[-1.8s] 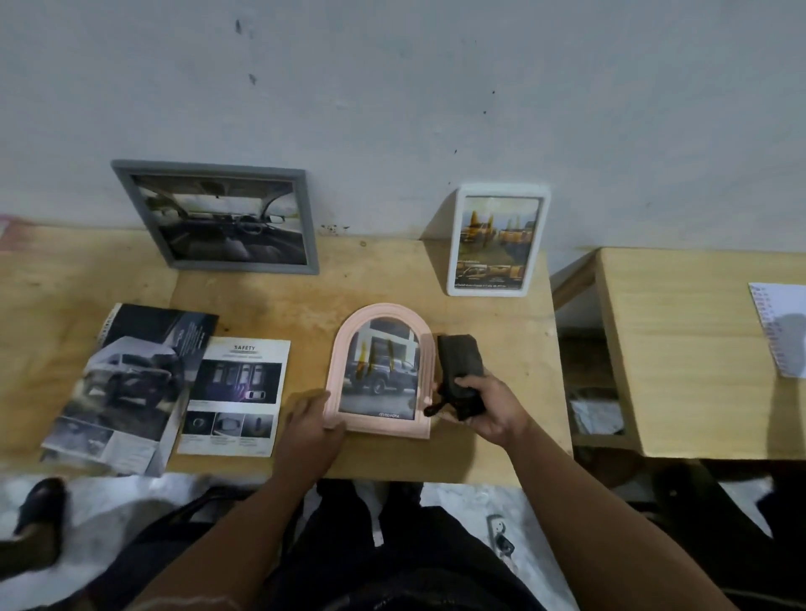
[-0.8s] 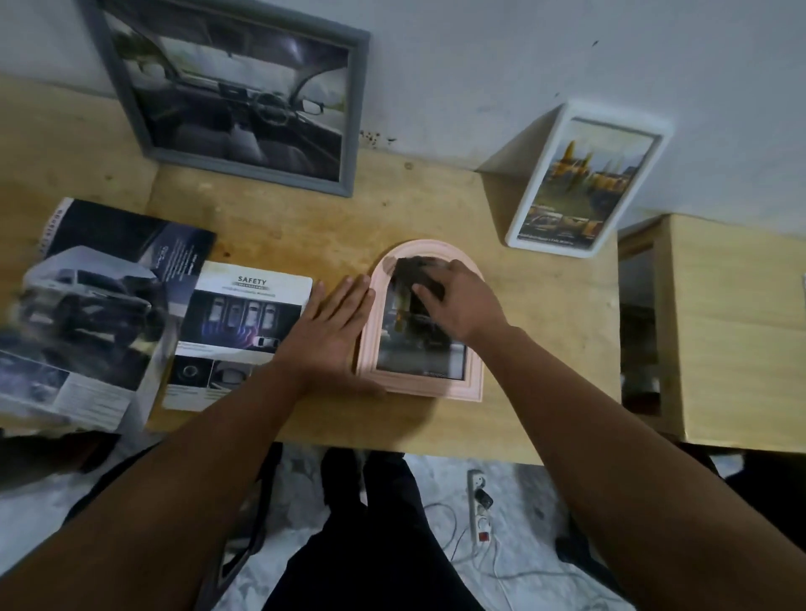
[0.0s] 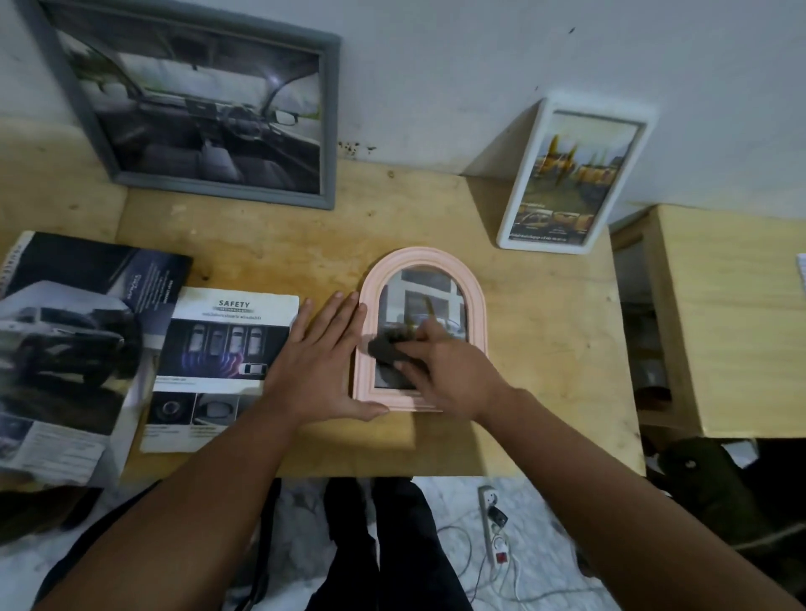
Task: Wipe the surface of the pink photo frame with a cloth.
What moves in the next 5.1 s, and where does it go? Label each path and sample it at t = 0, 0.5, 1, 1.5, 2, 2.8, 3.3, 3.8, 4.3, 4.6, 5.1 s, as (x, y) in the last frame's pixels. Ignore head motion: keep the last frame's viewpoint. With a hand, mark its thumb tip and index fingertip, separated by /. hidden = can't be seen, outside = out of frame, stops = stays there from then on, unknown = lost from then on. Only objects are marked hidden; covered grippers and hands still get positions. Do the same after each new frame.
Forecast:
black cloth: (388, 349) (387, 354) (396, 304) (413, 331) (410, 383) (440, 350) (417, 367) (399, 348) (443, 341) (417, 378) (461, 318)
right hand: (400, 363)/(392, 346) (402, 371)/(399, 359) (409, 319)/(403, 310) (432, 326)/(421, 329) (420, 386)/(411, 381) (454, 344)/(441, 336) (438, 396)/(425, 377) (423, 376)/(415, 361) (463, 362)/(456, 350) (431, 409)/(424, 390) (480, 304)/(470, 311)

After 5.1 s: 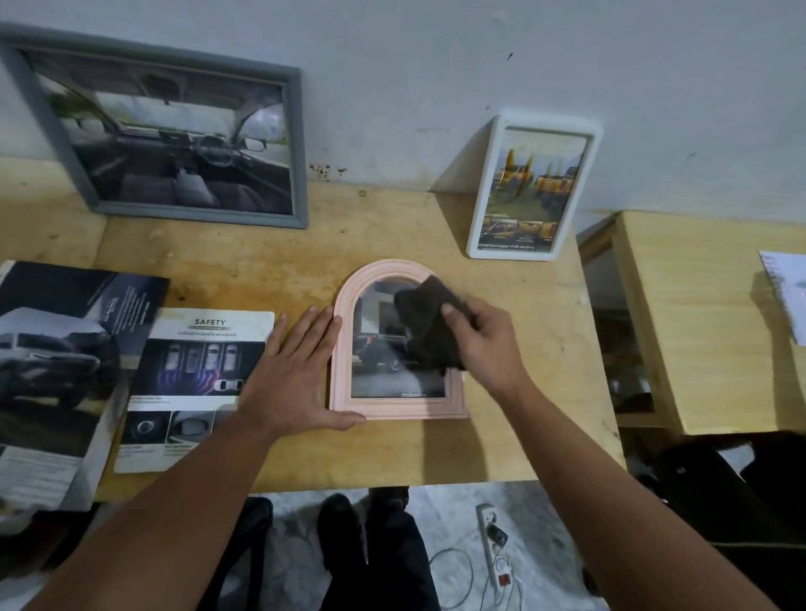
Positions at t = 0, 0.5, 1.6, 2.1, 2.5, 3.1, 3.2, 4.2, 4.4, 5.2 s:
pink arched photo frame: (397, 340) (397, 340) (397, 340) (397, 340) (397, 340) (397, 340) (397, 340) (397, 340) (398, 341) (403, 186)
black cloth: (431, 322) (368, 346) (401, 294) (358, 387) (390, 292) (359, 383) (357, 384) (551, 364) (563, 370) (563, 370)
left hand: (364, 419)/(335, 319) (365, 418)/(336, 319) (364, 418)/(335, 318) (363, 418)/(335, 319) (363, 418)/(334, 317) (363, 418)/(332, 320) (363, 419)/(333, 320) (380, 393)/(339, 334) (385, 375)/(340, 351) (383, 198)/(348, 190)
right hand: (448, 309)/(438, 315) (384, 366)/(375, 347) (420, 329)/(407, 291) (384, 405)/(365, 383) (413, 314)/(405, 299) (374, 413)/(363, 400) (370, 400)/(359, 391) (525, 396)/(557, 343) (473, 371)/(481, 349) (455, 237)/(456, 217)

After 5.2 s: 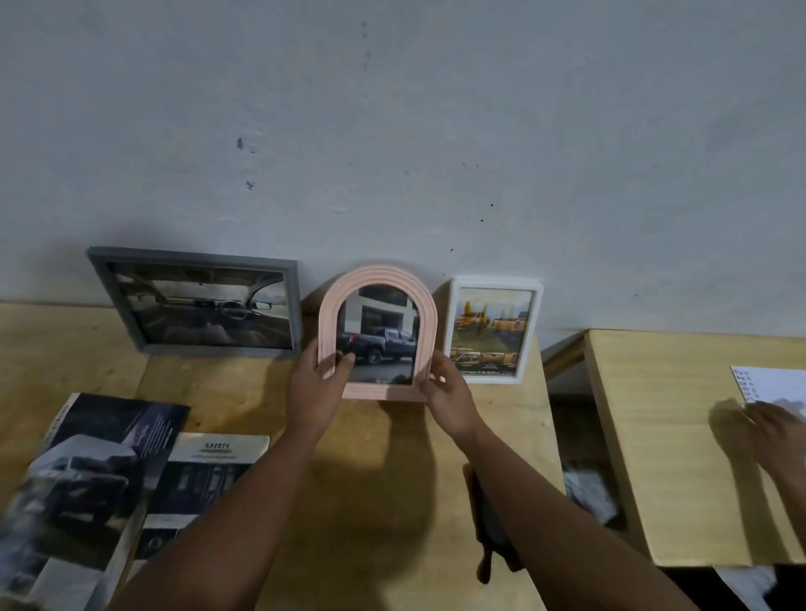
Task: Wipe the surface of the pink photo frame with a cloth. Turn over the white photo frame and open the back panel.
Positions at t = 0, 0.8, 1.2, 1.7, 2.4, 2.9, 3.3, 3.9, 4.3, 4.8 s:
white photo frame: (491, 330) (491, 330) (490, 333) (469, 410) (358, 486) stops
brown back panel: hidden hidden hidden hidden (358, 486) (357, 489) (357, 486) (361, 487) (363, 487) (504, 417)
left hand: (353, 356)/(330, 342) (463, 382)/(449, 350) (483, 355)/(445, 327) (446, 408)/(447, 392) (354, 548)/(375, 518) (348, 569)/(329, 491) (336, 548)/(306, 471) (333, 549)/(296, 471) stops
right hand: (417, 379)/(421, 357) (530, 338)/(543, 322) (530, 328)/(528, 317) (531, 381)/(496, 392) (442, 468)/(436, 463) (394, 485)/(413, 440) (391, 491)/(417, 436) (398, 488)/(422, 439) (409, 471)/(420, 443) (562, 406)/(558, 388)

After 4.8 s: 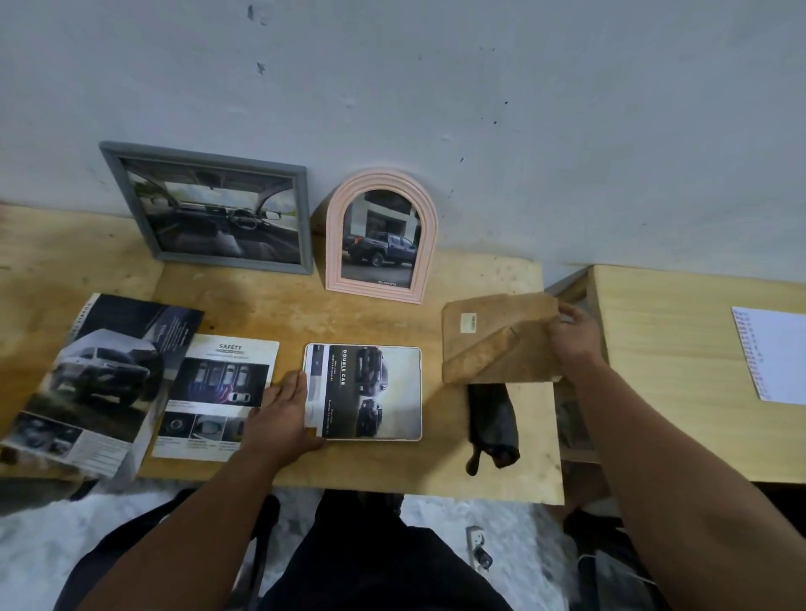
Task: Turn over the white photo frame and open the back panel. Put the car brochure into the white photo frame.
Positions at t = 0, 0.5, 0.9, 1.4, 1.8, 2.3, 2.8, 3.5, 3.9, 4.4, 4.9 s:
brown back panel: (501, 339) (485, 319) stops
double cab car brochure: (364, 392) (364, 392) (367, 392) (366, 374) (197, 360) (94, 406) (95, 396) stops
safety car brochure: (217, 397) (217, 397) (217, 397) (217, 397) (217, 397) (217, 397) (223, 398) (349, 387) (354, 403) (356, 388) (361, 389)
left hand: (331, 440)/(300, 367) (336, 439)/(303, 367) (336, 440)/(304, 369) (348, 399)/(302, 354) (156, 400)/(147, 392) (93, 459)/(51, 460) (130, 457)/(108, 431) (292, 392)/(286, 365) (303, 404)/(301, 370) (304, 407)/(301, 369) (335, 408)/(315, 359)
right hand: (558, 324)/(555, 309) (453, 348)/(456, 321) (393, 405)/(423, 354) (407, 395)/(418, 349) (266, 363)/(273, 335) (161, 374)/(170, 350) (221, 392)/(236, 347) (363, 379)/(397, 378) (385, 397)/(414, 373) (377, 385)/(414, 367) (465, 351)/(494, 336)

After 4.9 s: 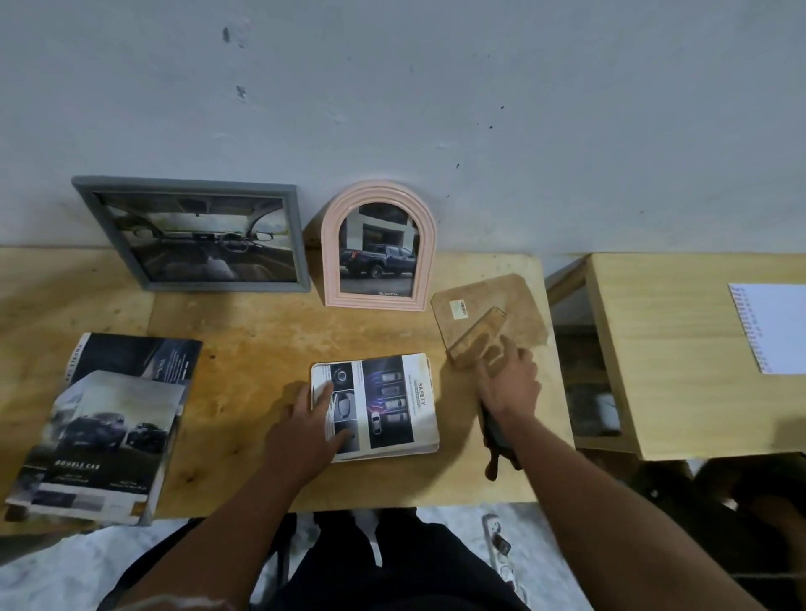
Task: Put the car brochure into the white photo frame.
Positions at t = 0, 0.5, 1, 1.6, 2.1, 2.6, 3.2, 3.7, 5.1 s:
black cloth: (497, 438) (497, 438) (497, 438) (497, 438) (497, 438) (497, 438) (497, 438) (497, 438) (503, 422)
white photo frame: (374, 409) (374, 409) (374, 409) (372, 409) (371, 410) (372, 410) (371, 411) (372, 410) (390, 378)
brown back panel: (489, 320) (486, 319) (496, 320) (376, 401) (373, 409) (372, 410) (371, 411) (372, 410) hidden
left hand: (352, 428)/(326, 380) (358, 435)/(333, 375) (349, 435)/(323, 381) (325, 418)/(317, 399) (327, 426)/(325, 399) (336, 434)/(320, 402) (340, 449)/(334, 379) (334, 458)/(330, 386) (367, 385)/(357, 397)
right hand: (477, 358)/(504, 339) (485, 335)/(539, 310) (548, 332)/(546, 324) (433, 401)/(435, 390) (410, 424)/(433, 412) (405, 435)/(431, 388) (402, 440)/(400, 377) (413, 445)/(402, 380) (503, 423)/(523, 409)

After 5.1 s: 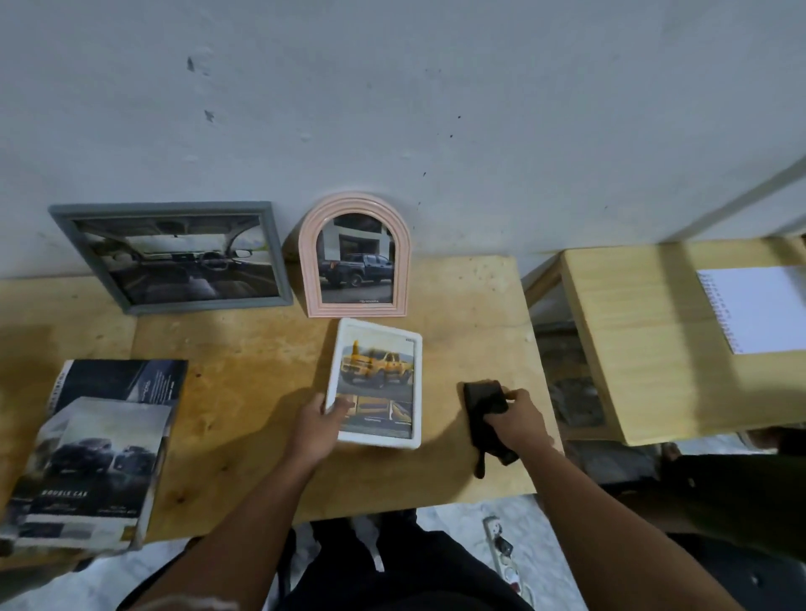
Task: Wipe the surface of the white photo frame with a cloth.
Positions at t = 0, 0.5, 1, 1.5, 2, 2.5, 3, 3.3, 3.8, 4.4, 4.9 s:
black cloth: (487, 418) (483, 397) (365, 344) (344, 400) (344, 371) (364, 351) (363, 389) (361, 400) (385, 365) (382, 373) (400, 402)
left hand: (352, 391)/(344, 404) (356, 438)/(333, 455) (369, 455)/(330, 395) stops
right hand: (488, 419)/(507, 405) (484, 392)/(464, 392) (367, 346)/(364, 338) (354, 413)/(350, 402) (355, 389)/(356, 372) (371, 358)/(367, 343) (375, 383)/(366, 375) (373, 410)/(368, 399) (390, 375)/(390, 368) (388, 383)/(389, 379) (410, 419)/(409, 407)

